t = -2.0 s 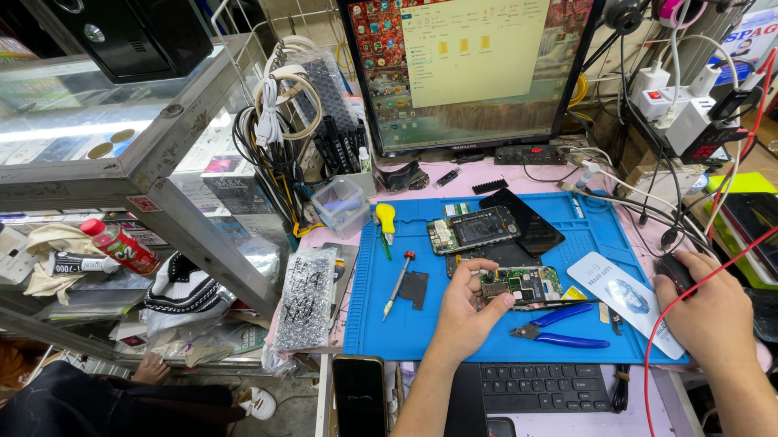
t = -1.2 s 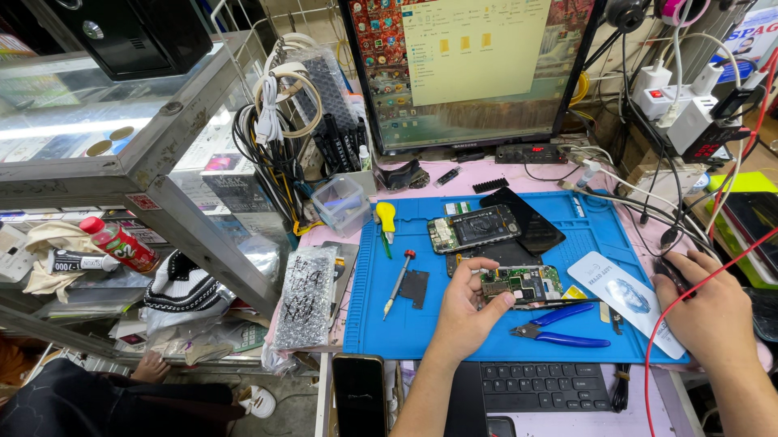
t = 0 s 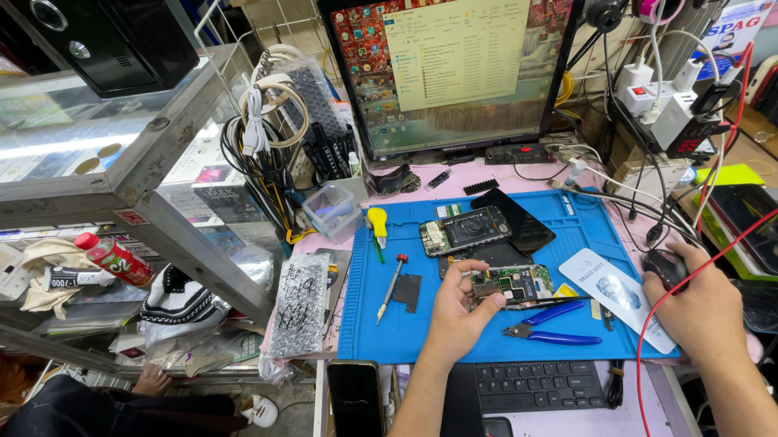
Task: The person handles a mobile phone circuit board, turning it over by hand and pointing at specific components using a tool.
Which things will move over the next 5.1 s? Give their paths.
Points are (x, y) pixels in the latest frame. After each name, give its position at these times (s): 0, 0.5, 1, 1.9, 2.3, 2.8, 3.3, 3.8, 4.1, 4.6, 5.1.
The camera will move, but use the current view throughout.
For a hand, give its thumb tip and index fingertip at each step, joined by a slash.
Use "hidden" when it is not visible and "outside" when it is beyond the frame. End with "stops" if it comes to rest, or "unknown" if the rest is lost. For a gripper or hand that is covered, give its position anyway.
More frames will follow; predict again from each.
right hand: (649, 278)/(677, 255) (651, 280)/(679, 263) (650, 278)/(680, 264) (650, 279)/(667, 260) (650, 279)/(673, 256) (649, 278)/(665, 259) (650, 276)/(672, 252) (649, 277)/(667, 254) (650, 277)/(661, 256) stops

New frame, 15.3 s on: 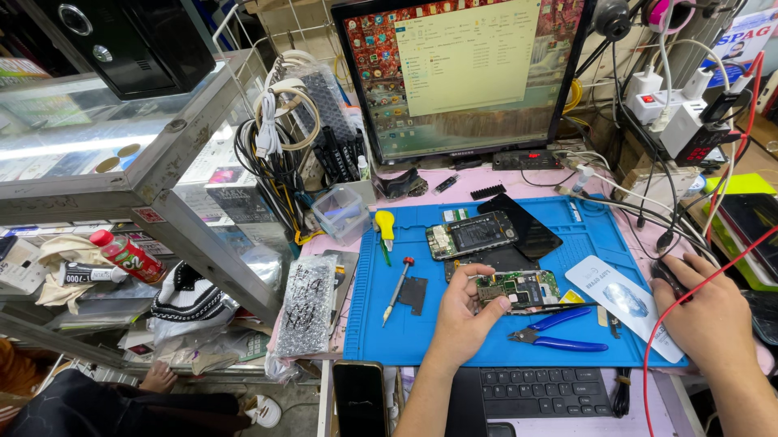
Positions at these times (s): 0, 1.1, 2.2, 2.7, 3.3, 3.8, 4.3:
right hand: (658, 283)/(668, 263) (657, 283)/(669, 262) (658, 283)/(669, 262) (658, 283)/(675, 260) (659, 283)/(677, 261) (657, 283)/(684, 269) (657, 283)/(678, 264)

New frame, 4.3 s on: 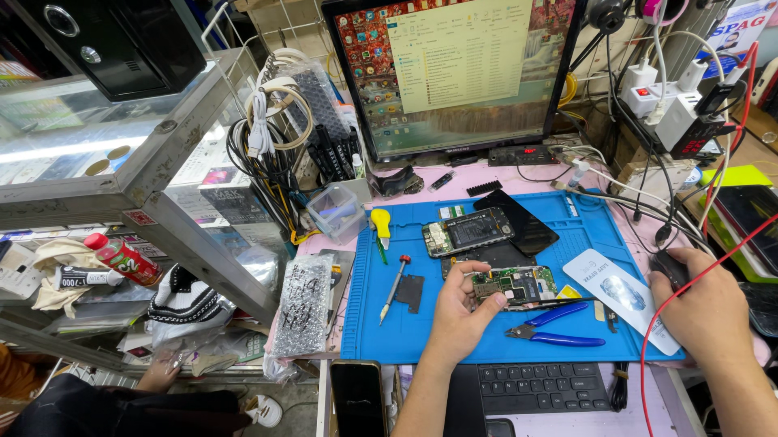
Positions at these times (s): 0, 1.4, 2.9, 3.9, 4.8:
green phone circuit board: (504, 285) (505, 285) (500, 287) (573, 321) (600, 308)
left hand: (503, 298)/(489, 268) (503, 297)/(489, 268) (495, 293)/(481, 267) (563, 351)/(536, 298) (578, 318)/(571, 280)

